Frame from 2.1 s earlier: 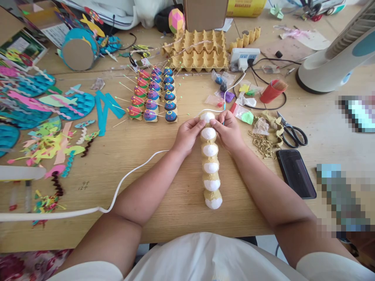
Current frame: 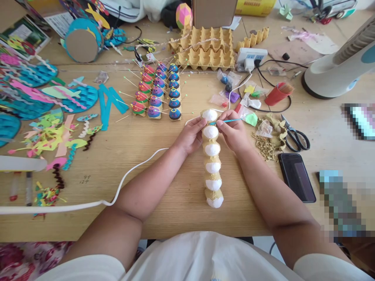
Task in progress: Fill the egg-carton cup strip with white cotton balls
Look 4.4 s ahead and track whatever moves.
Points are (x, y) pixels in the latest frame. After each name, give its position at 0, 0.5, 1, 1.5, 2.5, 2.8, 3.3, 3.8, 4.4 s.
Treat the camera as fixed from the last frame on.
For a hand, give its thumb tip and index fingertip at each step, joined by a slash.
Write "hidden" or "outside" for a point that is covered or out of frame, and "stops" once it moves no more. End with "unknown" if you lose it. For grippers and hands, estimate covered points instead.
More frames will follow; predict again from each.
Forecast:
egg-carton strip with white-topped cups: (212, 158) (213, 159) (214, 158) (209, 158) (204, 157) stops
thin blue sculpting tool: (224, 122) (224, 121) (228, 121) (230, 122) (225, 126) (225, 122) (224, 131) (224, 135) (225, 121)
left hand: (208, 116)/(209, 120) (210, 117)/(209, 120) (205, 111)/(210, 119) (205, 113)/(208, 118) (199, 109)/(206, 115) (197, 107)/(207, 116) (197, 105)/(207, 113) (192, 106)/(207, 113) (192, 106)/(206, 113)
right hand: (218, 120)/(222, 120) (221, 117)/(222, 123) (217, 117)/(220, 122) (216, 118)/(219, 122) (212, 124)/(216, 124) (216, 121)/(218, 124) (208, 125)/(214, 126) (211, 127)/(214, 128) (215, 121)/(218, 122)

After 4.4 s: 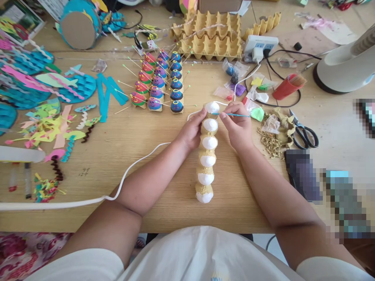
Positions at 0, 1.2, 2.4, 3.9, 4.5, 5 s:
left hand: (196, 98)/(210, 106) (207, 104)/(211, 110) (210, 106)/(214, 109) (208, 103)/(212, 108) (199, 101)/(211, 105) (207, 104)/(209, 111)

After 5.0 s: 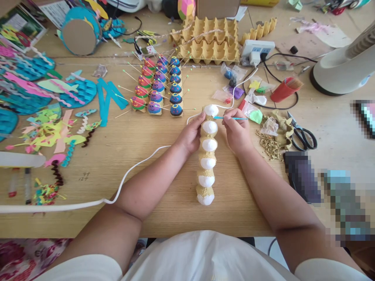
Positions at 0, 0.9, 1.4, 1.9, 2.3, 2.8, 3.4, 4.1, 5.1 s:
thin blue sculpting tool: (230, 118) (232, 116) (229, 120) (236, 111) (236, 120) (234, 122) (235, 111) (233, 121) (230, 120)
left hand: (206, 108)/(208, 114) (206, 107)/(207, 114) (207, 106)/(210, 113) (199, 104)/(207, 114) (211, 109)/(215, 114) (215, 112)/(215, 115) (198, 104)/(209, 113) (203, 103)/(208, 115) (207, 105)/(210, 116)
right hand: (223, 114)/(226, 121) (226, 111)/(229, 118) (218, 117)/(223, 121) (243, 102)/(235, 116) (217, 116)/(226, 112) (214, 119)/(217, 110) (243, 100)/(233, 111) (221, 118)/(224, 122) (218, 117)/(221, 120)

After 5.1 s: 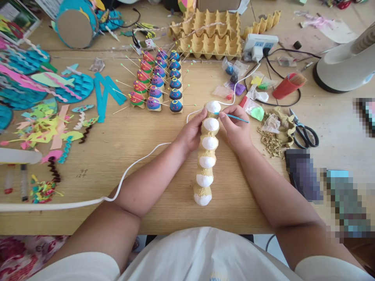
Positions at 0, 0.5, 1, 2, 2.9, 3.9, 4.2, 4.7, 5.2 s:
thin blue sculpting tool: (232, 116) (232, 119) (230, 119) (231, 118) (233, 117) (252, 116) (236, 117) stops
right hand: (220, 113)/(222, 117) (217, 114)/(223, 118) (217, 117)/(222, 118) (216, 114)/(221, 116) (220, 114)/(222, 115) (243, 103)/(235, 104) (219, 115)/(226, 101) (217, 115)/(226, 101) (216, 117)/(225, 103)

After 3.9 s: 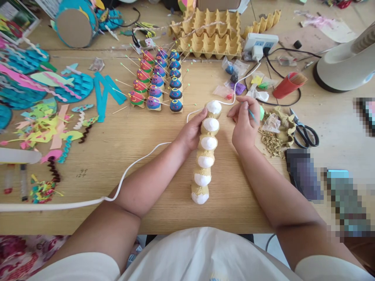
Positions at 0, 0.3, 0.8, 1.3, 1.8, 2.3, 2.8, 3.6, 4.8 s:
thin blue sculpting tool: (252, 116) (237, 116) (238, 116) (236, 117) (253, 119) (236, 115) (235, 113) (236, 118) (236, 117)
right hand: (244, 102)/(235, 103) (219, 114)/(226, 101) (217, 114)/(226, 100) (216, 116)/(225, 102) (244, 102)/(232, 99) (230, 110)/(229, 113) (223, 113)/(226, 114) (222, 114)/(223, 119) (223, 114)/(224, 118)

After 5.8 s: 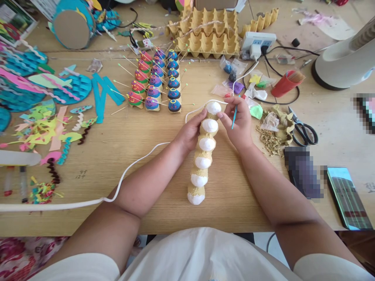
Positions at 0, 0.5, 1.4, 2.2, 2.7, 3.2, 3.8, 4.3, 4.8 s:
egg-carton strip with white-topped cups: (204, 153) (205, 153) (205, 153) (199, 156) (199, 155) (198, 156) (197, 156) (198, 154) (195, 153)
thin blue sculpting tool: (234, 117) (232, 118) (236, 108) (233, 110) (232, 110) (233, 109) stops
right hand: (216, 114)/(222, 102) (212, 116)/(221, 102) (245, 92)/(232, 103) (226, 111)/(227, 112) (225, 109)/(229, 112) (221, 111)/(227, 112) (221, 111)/(229, 112) (222, 109)/(227, 110) (223, 108)/(229, 111)

